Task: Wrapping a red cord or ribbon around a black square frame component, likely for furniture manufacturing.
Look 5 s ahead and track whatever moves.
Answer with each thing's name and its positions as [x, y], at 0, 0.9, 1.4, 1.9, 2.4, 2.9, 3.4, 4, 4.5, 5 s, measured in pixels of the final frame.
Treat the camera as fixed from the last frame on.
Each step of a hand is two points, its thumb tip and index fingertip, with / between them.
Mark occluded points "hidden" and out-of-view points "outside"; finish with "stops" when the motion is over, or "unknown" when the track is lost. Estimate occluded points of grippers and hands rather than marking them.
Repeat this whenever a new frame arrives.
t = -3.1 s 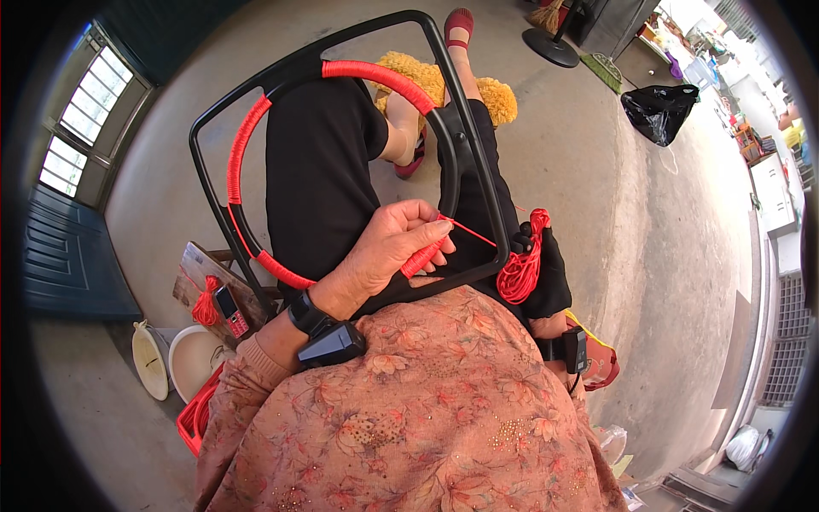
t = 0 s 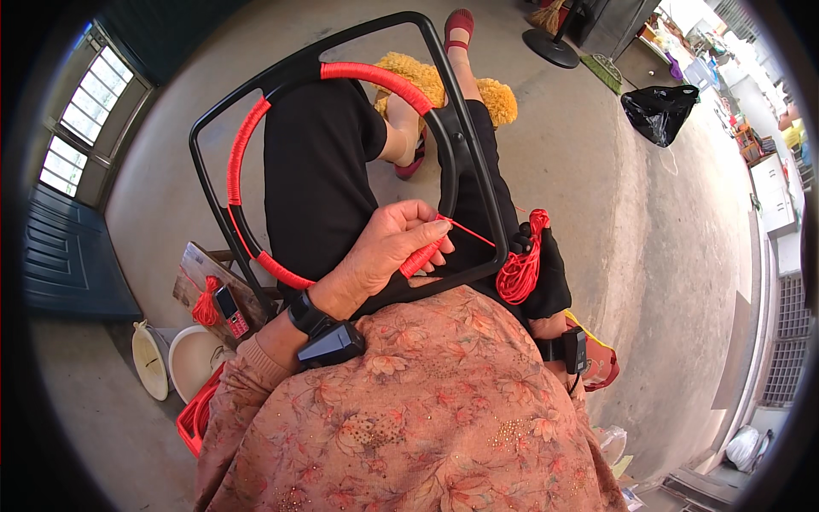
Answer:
red cord bundle: hidden [523, 263] [522, 263] [523, 263] [523, 264] [524, 265] [518, 278] [474, 259] [469, 258] [543, 256]

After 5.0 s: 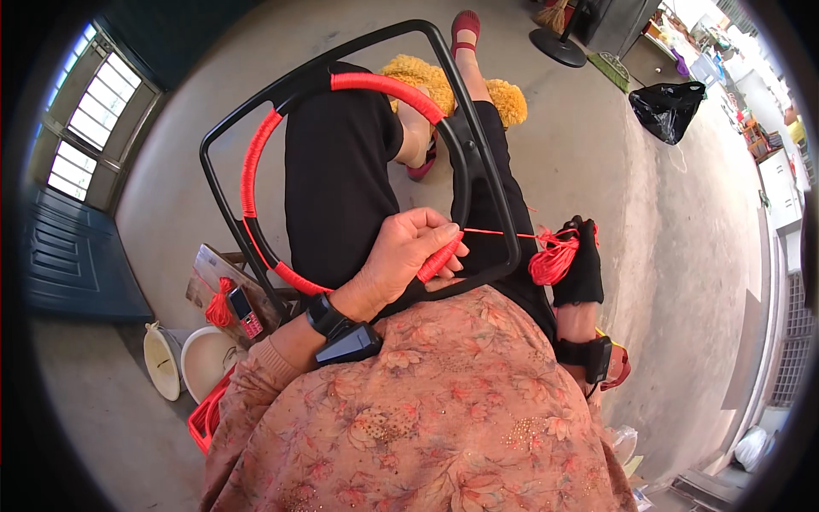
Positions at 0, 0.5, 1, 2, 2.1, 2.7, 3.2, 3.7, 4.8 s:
red cord bundle: [557, 256] [571, 258] [495, 252] [576, 215] [598, 247] [586, 248] [468, 226] [464, 237] [600, 253]
left hand: [451, 223]/[455, 235] [450, 226]/[452, 240] [457, 234]/[457, 243] [439, 205]/[465, 236] [446, 204]/[471, 236] [456, 223]/[457, 233] [464, 240]/[463, 236] [438, 209]/[464, 227] [458, 221]/[459, 232]
right hand: [585, 230]/[570, 227] [591, 239]/[573, 230] [490, 255]/[479, 218] [568, 206]/[564, 196] [618, 233]/[606, 230] [604, 236]/[585, 228] [488, 209]/[468, 191] [515, 172]/[484, 177] [619, 237]/[601, 228]

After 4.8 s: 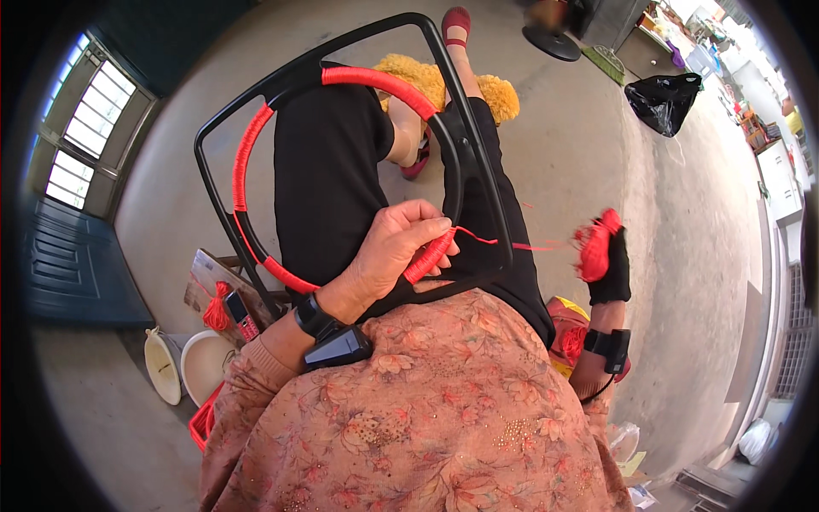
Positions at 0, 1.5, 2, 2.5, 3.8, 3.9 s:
red cord bundle: [595, 246] [603, 246] [533, 239] [445, 227] [596, 262] [599, 263]
left hand: [444, 219]/[446, 230] [424, 204]/[451, 229] [446, 220]/[446, 230] [453, 234]/[456, 225] [446, 213]/[457, 234] [445, 213]/[456, 235]
right hand: [613, 229]/[595, 221] [607, 226]/[595, 219] [550, 228]/[536, 215] [473, 213]/[457, 193] [615, 239]/[603, 236] [622, 237]/[614, 236]

